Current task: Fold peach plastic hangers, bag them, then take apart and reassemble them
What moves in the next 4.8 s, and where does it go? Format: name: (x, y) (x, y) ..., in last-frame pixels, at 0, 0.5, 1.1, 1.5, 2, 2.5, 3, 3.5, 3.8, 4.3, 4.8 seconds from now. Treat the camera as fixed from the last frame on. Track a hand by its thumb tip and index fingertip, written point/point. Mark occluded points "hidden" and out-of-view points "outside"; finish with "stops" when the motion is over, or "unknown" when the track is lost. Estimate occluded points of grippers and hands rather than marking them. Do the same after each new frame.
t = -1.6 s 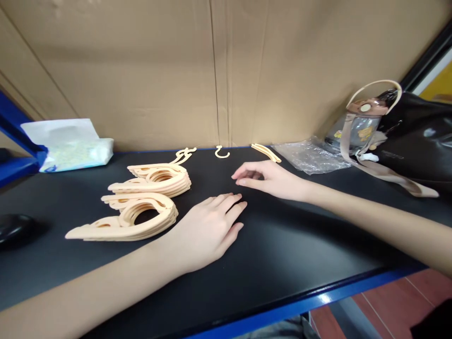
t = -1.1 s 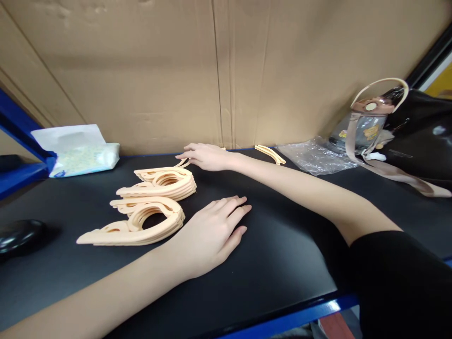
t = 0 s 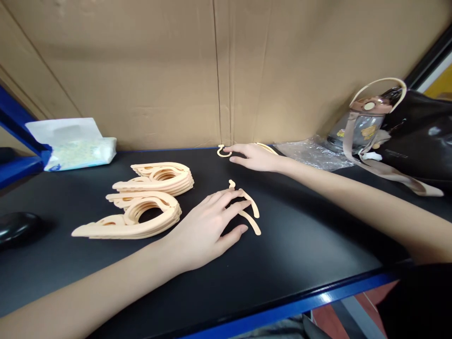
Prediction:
peach plastic hanger hook: (222, 152) (254, 191) (254, 191) (254, 191) (256, 221) (262, 217) (263, 219) (260, 181) (256, 190) (264, 194) (265, 161)
peach plastic hanger inner arm: (266, 148) (266, 148) (258, 153) (251, 191) (258, 201) stops
peach plastic hanger inner arm: (270, 148) (270, 148) (262, 150) (245, 181) (250, 194) (258, 188) stops
peach notched hanger end piece: (250, 201) (260, 220) (274, 236) stops
peach notched hanger end piece: (246, 218) (247, 224) (248, 224) (250, 224) (244, 222) (249, 239) stops
left hand: (243, 225)/(251, 207) (237, 219)/(253, 203) (239, 219)/(250, 203) (241, 219)/(253, 208) (234, 223)/(255, 218) (222, 200)/(237, 188) (230, 205)/(242, 208) (230, 201)/(241, 192) (250, 219)/(250, 205) (252, 230)/(260, 230) (239, 204)/(247, 188)
right hand: (231, 159)/(222, 154) (251, 158)/(245, 161) (265, 161)/(260, 164) (256, 192)/(243, 190) (257, 194)/(247, 190) (266, 214)/(251, 192) (264, 227)/(260, 225) (266, 173)/(269, 186) (259, 179)/(259, 190) (264, 167)/(250, 192) (259, 175)/(265, 186)

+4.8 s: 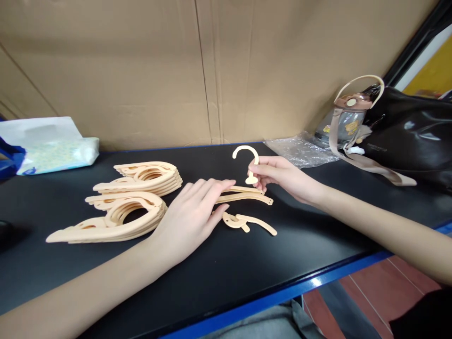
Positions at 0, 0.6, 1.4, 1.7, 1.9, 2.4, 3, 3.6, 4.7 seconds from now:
peach plastic hanger hook: (251, 158) (250, 163) (251, 162) (251, 163) (250, 165) (244, 171) (245, 168) (246, 175) (242, 183)
peach plastic hanger inner arm: (244, 196) (244, 200) (235, 210) (228, 214) (228, 214) (227, 219) (224, 210) (218, 210) (218, 207)
left hand: (226, 202)/(234, 185) (231, 214)/(232, 217) (222, 209)/(210, 220) (232, 217)/(209, 225) (232, 216)/(210, 222) (239, 223)/(222, 223) (235, 216)/(233, 223) (242, 215)/(227, 229) (236, 218)/(231, 229)
right hand: (245, 172)/(252, 183) (246, 173)/(251, 181) (247, 172)/(253, 180) (247, 174)/(252, 182) (245, 176)/(250, 184) (240, 187)/(241, 195) (244, 180)/(244, 173) (245, 194)/(249, 185) (240, 204)/(246, 193)

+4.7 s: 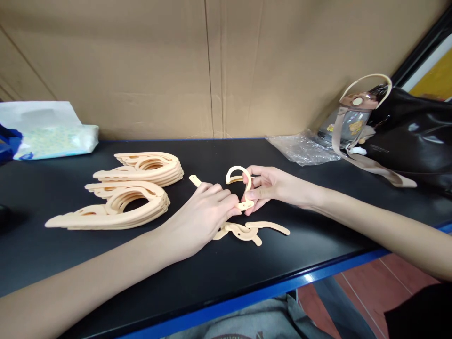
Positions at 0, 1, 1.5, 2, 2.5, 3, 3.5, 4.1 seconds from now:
peach plastic hanger hook: (244, 176) (249, 172) (257, 155) (233, 168) (218, 161) (215, 164) (221, 167) (225, 171)
peach plastic hanger inner arm: (220, 199) (217, 195) (229, 205) (210, 237) (202, 231) (200, 231) (200, 237) (198, 238)
peach plastic hanger inner arm: (241, 178) (241, 178) (241, 178) (252, 178) (250, 179) (258, 187) (258, 199) (259, 202)
left hand: (238, 210)/(232, 222) (242, 205)/(231, 209) (243, 205)/(245, 195) (246, 200)/(240, 201) (232, 183)/(229, 188) (231, 182)/(228, 191) (235, 187)/(232, 199) (238, 191)/(233, 204)
right hand: (243, 196)/(248, 187) (245, 195)/(253, 183) (252, 176)/(256, 166) (247, 175)/(246, 171) (251, 179)/(250, 184) (247, 194)/(263, 199) (243, 210)/(270, 210) (243, 213)/(272, 208)

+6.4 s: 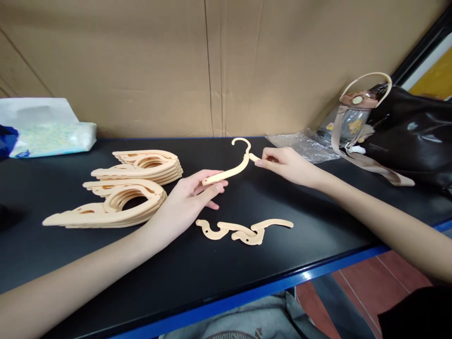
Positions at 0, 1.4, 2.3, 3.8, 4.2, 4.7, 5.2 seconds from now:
peach plastic hanger hook: (244, 144) (263, 157) (263, 156) (264, 155) (260, 157) (261, 166) (273, 156)
peach plastic hanger inner arm: (229, 173) (257, 182) (257, 182) (254, 185) (254, 187) (260, 196) (260, 200)
peach plastic hanger inner arm: (266, 163) (286, 169) (293, 169) (305, 168) (299, 167) (300, 174) (300, 178)
peach notched hanger end piece: (265, 224) (265, 224) (252, 223) (221, 216) (224, 197) (223, 213) (224, 216)
left hand: (226, 183)/(228, 177) (224, 205)/(242, 201) (217, 237)/(228, 232) (241, 215)/(208, 227) (228, 200)/(219, 216) (236, 213)/(222, 220) (247, 215)/(222, 221)
right hand: (254, 162)/(270, 169) (281, 168)/(281, 174) (262, 222)/(267, 228) (259, 185)/(259, 194) (247, 195)/(248, 196) (248, 210)/(249, 207) (246, 217)/(247, 213)

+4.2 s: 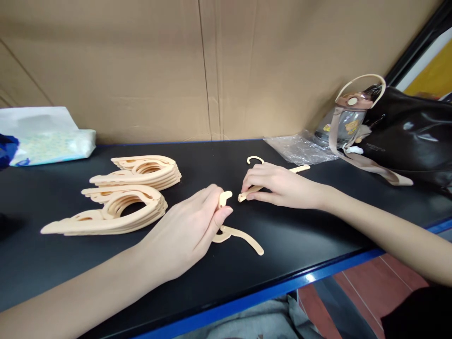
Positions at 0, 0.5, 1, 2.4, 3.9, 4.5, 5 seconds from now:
peach plastic hanger hook: (257, 160) (257, 169) (269, 159) (265, 172) (251, 169) (238, 180) (227, 178)
peach plastic hanger inner arm: (252, 190) (258, 199) (257, 204) (258, 199) (242, 198) (232, 202) (214, 184)
peach plastic hanger inner arm: (295, 169) (297, 178) (296, 181) (299, 186) (271, 185) (261, 195) (244, 196)
peach notched hanger end piece: (221, 202) (221, 217) (223, 220) hidden (218, 203) (214, 184) (210, 170)
left hand: (226, 204)/(217, 220) (235, 217)/(220, 225) (245, 218)/(221, 225) (242, 217)/(237, 208) (219, 202)/(225, 199) (214, 196)/(219, 193) (217, 198)/(220, 193)
right hand: (245, 198)/(246, 200) (246, 214)/(247, 211) (244, 221)/(245, 216) (242, 218)/(245, 212) (254, 199)/(249, 177) (245, 208)/(243, 199) (247, 201)/(227, 200)

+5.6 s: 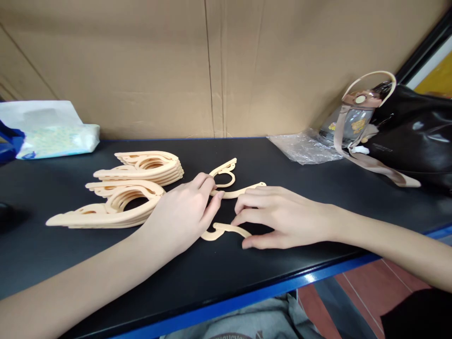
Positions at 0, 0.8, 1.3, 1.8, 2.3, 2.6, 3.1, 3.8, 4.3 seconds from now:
peach plastic hanger hook: (227, 178) (223, 177) (218, 178) (220, 180) (218, 180) (216, 180) (213, 181) (211, 180) (210, 178)
peach plastic hanger inner arm: (213, 174) (208, 176) (208, 176) (205, 177) (204, 176) (201, 175) (198, 175) (193, 172) (188, 173)
peach plastic hanger inner arm: (239, 192) (242, 195) (231, 196) (230, 198) stops
peach notched hanger end piece: (227, 167) (225, 170) (226, 171) (223, 171) (221, 169) (216, 166) (215, 168) (205, 162) (197, 163)
peach notched hanger end piece: (227, 228) (272, 206) (286, 207) (281, 204) (283, 199) (278, 196) stops
left hand: (216, 192)/(213, 192) (240, 208)/(243, 199) (245, 199)/(249, 200) (254, 202)/(254, 200) (253, 199)/(253, 202) (253, 197)/(252, 202) (251, 200)/(248, 206) (253, 204)/(251, 201) (251, 199)/(252, 199)
right hand: (243, 245)/(239, 229) (265, 215)/(268, 215) (263, 190)/(269, 192) (258, 201)/(267, 198) (263, 195)/(260, 198) (264, 195)/(263, 194) (262, 206)/(266, 199) (268, 205)/(254, 196) (267, 203)/(254, 196)

